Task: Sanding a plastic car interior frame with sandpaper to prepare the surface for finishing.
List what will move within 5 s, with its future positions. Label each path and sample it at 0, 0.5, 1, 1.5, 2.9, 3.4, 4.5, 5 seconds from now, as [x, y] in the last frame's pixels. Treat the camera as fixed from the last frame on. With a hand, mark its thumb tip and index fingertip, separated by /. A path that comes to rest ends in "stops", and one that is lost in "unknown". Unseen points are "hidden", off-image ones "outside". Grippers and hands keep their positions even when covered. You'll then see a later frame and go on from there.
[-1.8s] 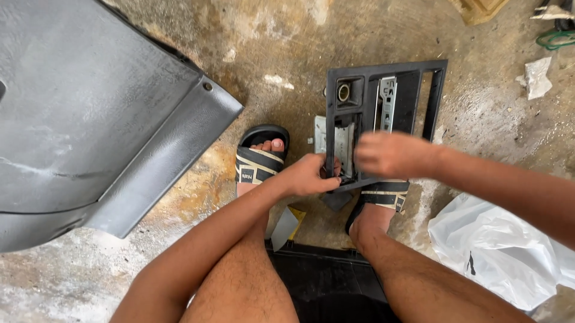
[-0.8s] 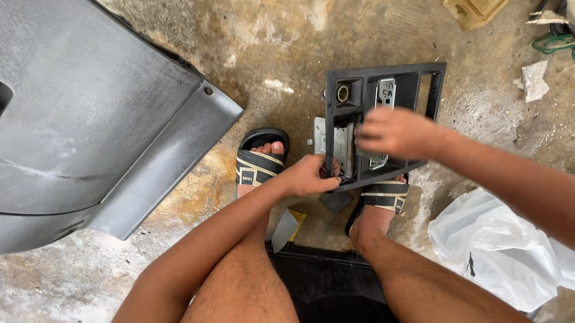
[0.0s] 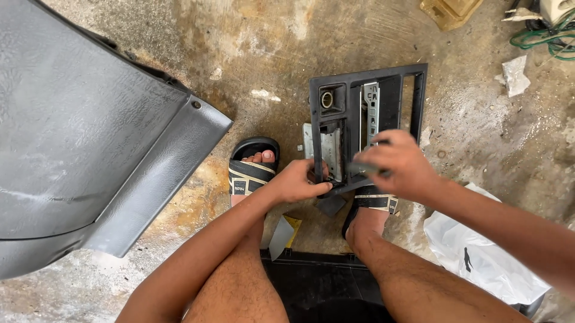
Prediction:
folded dark gray sandpaper: [368, 167] [363, 123] [362, 133] [360, 159] [361, 123] [381, 142] [351, 171] [360, 153]
left hand: [328, 184]/[328, 174] [329, 166]/[332, 146] stops
right hand: [365, 168]/[356, 161] [362, 130]/[356, 122] [354, 144]/[352, 138] [354, 170]/[352, 165] [355, 127]/[354, 128] [375, 147]/[368, 143] [351, 168]/[350, 166] [351, 170]/[352, 167]

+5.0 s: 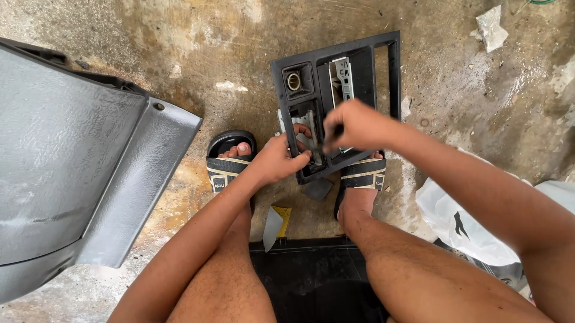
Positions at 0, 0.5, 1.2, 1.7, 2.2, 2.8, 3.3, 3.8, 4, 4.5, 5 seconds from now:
folded dark gray sandpaper: [333, 135] [324, 115] [317, 106] [324, 144] [327, 132] [320, 116] [328, 123] [331, 140] [327, 118] [331, 123] [335, 140]
right hand: [327, 153]/[327, 150] [326, 128]/[330, 123] [329, 122]/[316, 105] [325, 155]/[333, 152] [316, 128]/[320, 143] [310, 112]/[334, 134] [316, 130]/[328, 143] [319, 139]/[340, 151] [315, 111]/[338, 124] [320, 127]/[330, 137] [322, 143]/[333, 151]

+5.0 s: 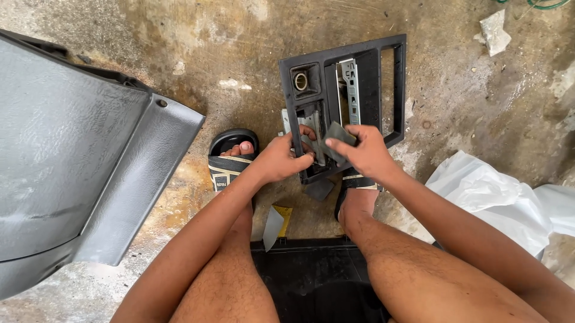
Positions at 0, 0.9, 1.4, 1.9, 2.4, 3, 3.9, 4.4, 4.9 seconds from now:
black plastic car console frame: [345, 106] [345, 106] [345, 106] [343, 108] [345, 110] [353, 119] [364, 138] [366, 140] [364, 144]
folded dark gray sandpaper: [339, 141] [345, 157] [327, 131] [389, 106] [314, 65] [332, 67] [349, 92] [358, 90] [363, 86]
left hand: [308, 154]/[315, 136] [308, 156]/[314, 136] [307, 156]/[314, 137] [312, 157]/[311, 135] [294, 116]/[278, 77] [312, 135]/[292, 87] [329, 164]/[315, 105] [331, 165]/[315, 106] [325, 163]/[312, 109]
right hand: [326, 144]/[336, 152] [336, 162]/[348, 167] [340, 142]/[325, 135] [383, 111]/[379, 98] [317, 80]/[304, 53] [328, 86]/[326, 51] [356, 117]/[347, 97] [364, 111]/[354, 86] [370, 103]/[362, 79]

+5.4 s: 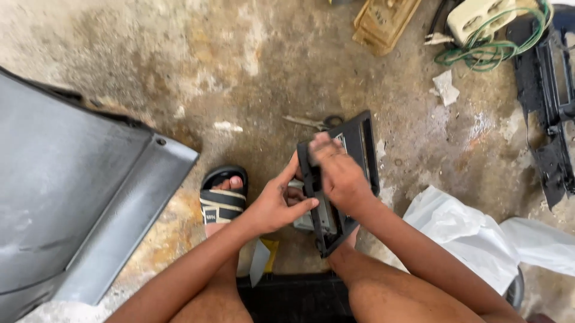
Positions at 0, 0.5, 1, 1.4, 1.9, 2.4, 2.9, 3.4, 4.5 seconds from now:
black plastic car console frame: [340, 181] [339, 182] [340, 181] [338, 178] [320, 178] [319, 180] [320, 177] [321, 180] [320, 183]
folded dark gray sandpaper: [314, 153] [308, 157] [333, 136] [314, 149] [318, 136] [286, 152] [306, 135] [296, 138] [300, 157]
left hand: [313, 199]/[298, 148] [315, 203]/[300, 151] [315, 201]/[301, 150] [314, 198]/[298, 146] [277, 174]/[262, 148] [276, 173]/[274, 160] [274, 169]/[273, 160] [272, 168]/[271, 158] [271, 168]/[272, 154]
right hand: [320, 162]/[307, 144] [318, 171]/[302, 151] [339, 152]/[330, 133] [321, 167]/[306, 146] [323, 149]/[312, 130] [300, 164]/[280, 149] [315, 147]/[301, 133] [303, 139]/[293, 137] [307, 160]/[299, 160]

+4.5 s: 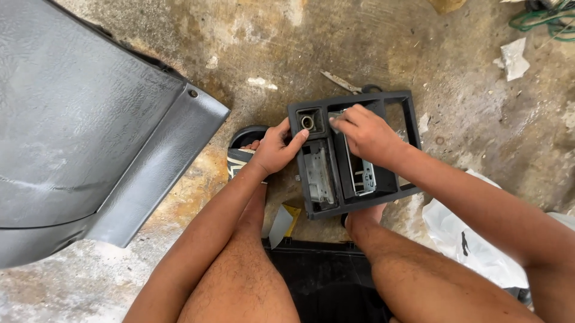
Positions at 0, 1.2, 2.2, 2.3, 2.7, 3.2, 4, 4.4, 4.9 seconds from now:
black plastic car console frame: [356, 153] [356, 161] stops
folded dark gray sandpaper: [338, 122] [333, 122] [339, 138] [339, 148] [340, 151] [311, 117] [400, 120] [357, 115] [355, 118]
left hand: [305, 131]/[307, 116] [312, 142]/[315, 126] [314, 146]/[316, 125] [315, 147]/[317, 124] [316, 149]/[317, 126] [314, 146]/[318, 121] [315, 147]/[316, 119] stops
right hand: [345, 126]/[336, 125] [339, 129]/[332, 123] [342, 147]/[334, 139] [343, 157]/[334, 150] [343, 156]/[336, 150] [317, 124]/[310, 115] [400, 127]/[395, 116] [362, 125]/[355, 117] [359, 130]/[352, 116]

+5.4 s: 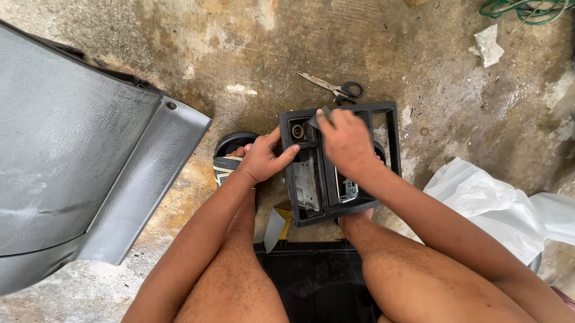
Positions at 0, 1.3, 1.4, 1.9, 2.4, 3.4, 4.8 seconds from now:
black plastic car console frame: [341, 162] [340, 144] [333, 129] [298, 101] [287, 106] [292, 105] [293, 105]
folded dark gray sandpaper: [321, 118] [410, 95] [413, 92] [360, 125] [327, 128] [336, 122] [332, 121]
left hand: [296, 148]/[294, 120] [280, 99]/[294, 92] [276, 78]/[281, 78] [273, 44]/[282, 56] [250, 138]/[207, 111] [253, 138]/[235, 121] [253, 139]/[232, 121]
right hand: [328, 129]/[318, 114] [410, 94]/[409, 83] [419, 89]/[419, 81] [357, 131]/[345, 117] [326, 125]/[325, 112] [319, 118]/[333, 124] [312, 119]/[329, 128]

